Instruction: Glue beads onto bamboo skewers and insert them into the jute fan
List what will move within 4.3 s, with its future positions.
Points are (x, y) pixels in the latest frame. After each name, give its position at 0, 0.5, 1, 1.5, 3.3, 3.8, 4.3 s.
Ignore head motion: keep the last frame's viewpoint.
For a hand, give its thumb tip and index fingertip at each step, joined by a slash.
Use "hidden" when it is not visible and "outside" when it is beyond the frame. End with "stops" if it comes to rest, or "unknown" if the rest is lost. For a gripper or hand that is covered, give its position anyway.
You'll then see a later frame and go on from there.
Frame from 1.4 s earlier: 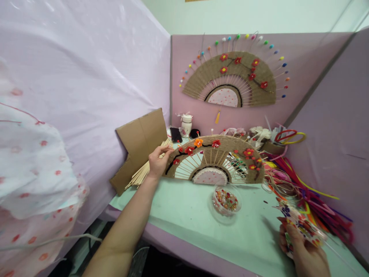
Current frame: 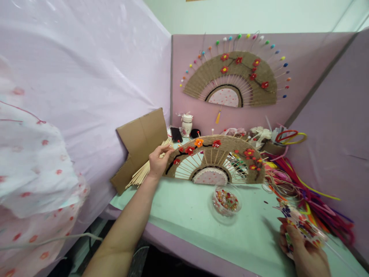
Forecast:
left hand: (173, 149)/(170, 146) (172, 149)/(169, 143) (173, 153)/(171, 143) (172, 152)/(167, 140) (177, 154)/(177, 138) (176, 153)/(177, 137) (174, 156)/(173, 143)

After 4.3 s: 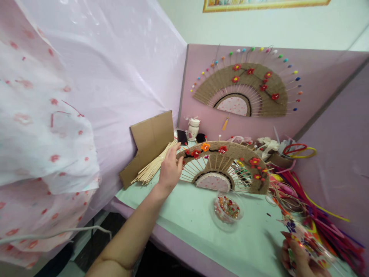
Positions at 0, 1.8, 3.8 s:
floral-patterned hot glue gun: (306, 242) (306, 243) (308, 249)
left hand: (181, 157)/(181, 145) (204, 189)/(203, 183) (224, 205)/(225, 207)
right hand: (290, 233)/(285, 238) (293, 241)/(283, 234) (291, 244)/(282, 237)

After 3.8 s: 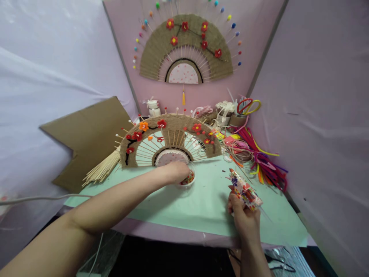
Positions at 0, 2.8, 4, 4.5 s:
floral-patterned hot glue gun: (244, 192) (245, 193) (179, 202) (173, 197)
left hand: (182, 179)/(180, 180) (181, 174)/(182, 177) (143, 175)/(147, 172) (142, 177)/(148, 177)
right hand: (231, 193)/(229, 189) (230, 195)/(230, 191) (166, 214)/(169, 209) (161, 207)/(165, 201)

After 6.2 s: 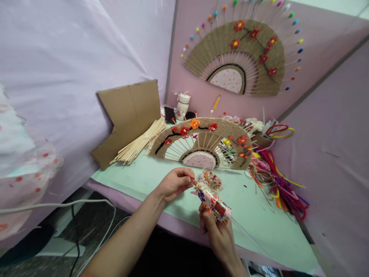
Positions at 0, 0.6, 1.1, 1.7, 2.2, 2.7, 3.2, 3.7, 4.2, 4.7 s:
floral-patterned hot glue gun: (213, 202) (213, 202) (213, 203) (214, 203) (217, 204) (221, 192) (224, 189) (264, 204) (281, 213) (279, 212)
small red bead: (192, 178) (192, 179) (191, 179) (192, 179) (193, 178) (194, 173) (155, 123) (154, 127) stops
left hand: (192, 180)/(190, 179) (193, 181)/(191, 179) (192, 181)/(191, 179) (193, 181)/(191, 180) (193, 178)/(190, 177) (197, 175)/(193, 172) (156, 124)/(155, 124) (156, 128)/(154, 127) stops
right hand: (204, 210)/(198, 215) (203, 211)/(199, 220) (203, 212)/(201, 222) (204, 209)/(201, 221) (207, 212)/(198, 209) (211, 199)/(202, 193) (214, 197)/(203, 192) (254, 202)/(243, 198) (273, 205)/(261, 210) (269, 205)/(258, 211)

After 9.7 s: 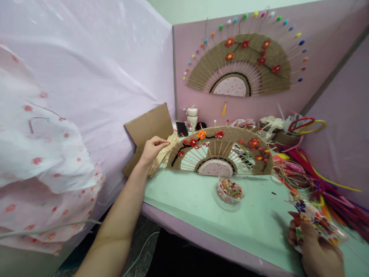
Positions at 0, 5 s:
left hand: (170, 143)/(169, 143) (166, 151)/(169, 145)

